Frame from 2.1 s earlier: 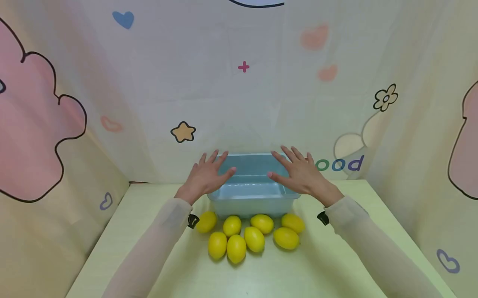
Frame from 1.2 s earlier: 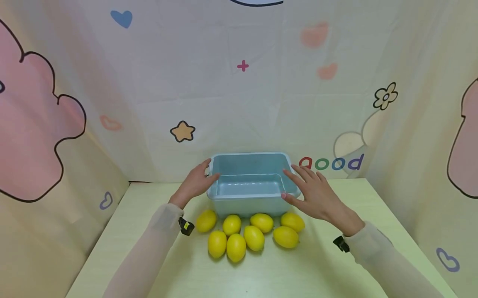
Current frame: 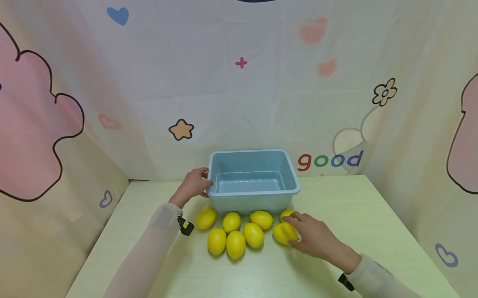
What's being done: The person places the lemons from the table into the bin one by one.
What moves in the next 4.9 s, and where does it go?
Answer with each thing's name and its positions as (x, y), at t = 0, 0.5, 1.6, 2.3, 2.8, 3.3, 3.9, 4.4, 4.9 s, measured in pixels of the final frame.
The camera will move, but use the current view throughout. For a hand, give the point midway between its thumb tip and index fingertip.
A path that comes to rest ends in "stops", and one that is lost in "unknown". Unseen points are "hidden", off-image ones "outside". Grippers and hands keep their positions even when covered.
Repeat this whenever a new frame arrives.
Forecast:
yellow lemon: (285, 233) (284, 235) (280, 241) (283, 246) (287, 238) (286, 227) (281, 215) (276, 196) (274, 178)
right hand: (285, 226) (283, 232) (274, 238) (278, 242) (282, 233) (279, 224) (276, 212) (272, 195) (270, 179)

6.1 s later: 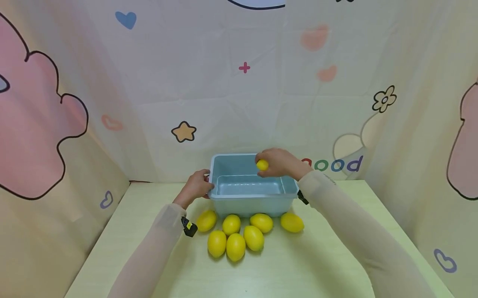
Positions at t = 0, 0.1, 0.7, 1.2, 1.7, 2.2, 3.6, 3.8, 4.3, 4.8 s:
yellow lemon: (264, 165) (262, 165) (261, 166) (263, 167) (253, 191) stops
right hand: (259, 169) (258, 169) (260, 172) (262, 172) (262, 173) (263, 172) (264, 176) (266, 182) (278, 199) (288, 222)

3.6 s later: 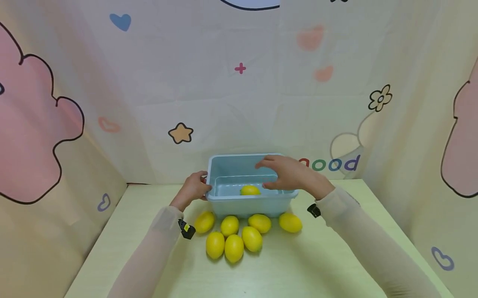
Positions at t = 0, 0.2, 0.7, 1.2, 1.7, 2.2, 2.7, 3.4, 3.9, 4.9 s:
yellow lemon: (291, 223) (291, 223) (291, 223) (291, 223) (291, 223) (291, 223) (289, 223) (286, 228) (288, 231) (288, 234)
right hand: (261, 177) (263, 182) (275, 199) (285, 222) (289, 226) (288, 222) (286, 221) (282, 224) (281, 228) (282, 232)

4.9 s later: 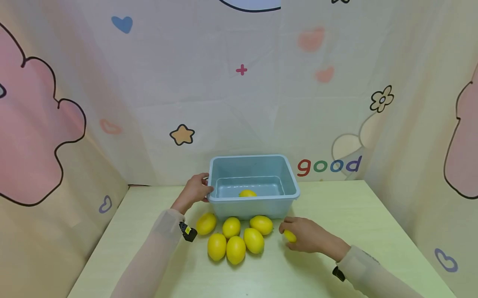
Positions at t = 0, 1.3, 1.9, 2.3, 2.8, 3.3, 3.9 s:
yellow lemon: (290, 236) (291, 209) (293, 191) (292, 176) (287, 162) (278, 151) (272, 151)
right hand: (283, 233) (281, 209) (283, 192) (281, 178) (276, 165) (269, 155) (266, 156)

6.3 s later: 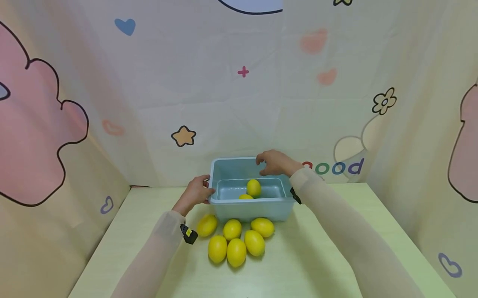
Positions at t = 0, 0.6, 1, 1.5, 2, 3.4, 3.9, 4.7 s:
right hand: (260, 169) (260, 165) (263, 164) (264, 171) (266, 183) (254, 233) (250, 240) (247, 242)

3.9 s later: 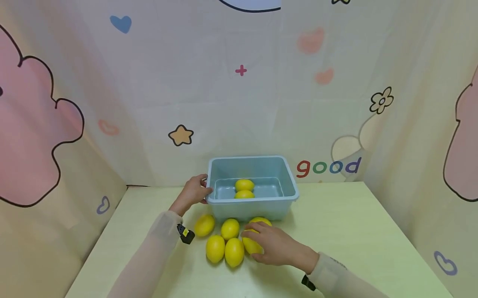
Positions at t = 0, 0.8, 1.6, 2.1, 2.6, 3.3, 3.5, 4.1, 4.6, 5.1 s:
yellow lemon: (252, 242) (249, 243) (252, 249) (257, 257) (260, 257) (262, 256) (262, 253) (262, 246) (264, 236) (269, 217)
right hand: (248, 240) (245, 242) (250, 246) (256, 254) (258, 254) (258, 252) (257, 250) (255, 243) (257, 234) (260, 216)

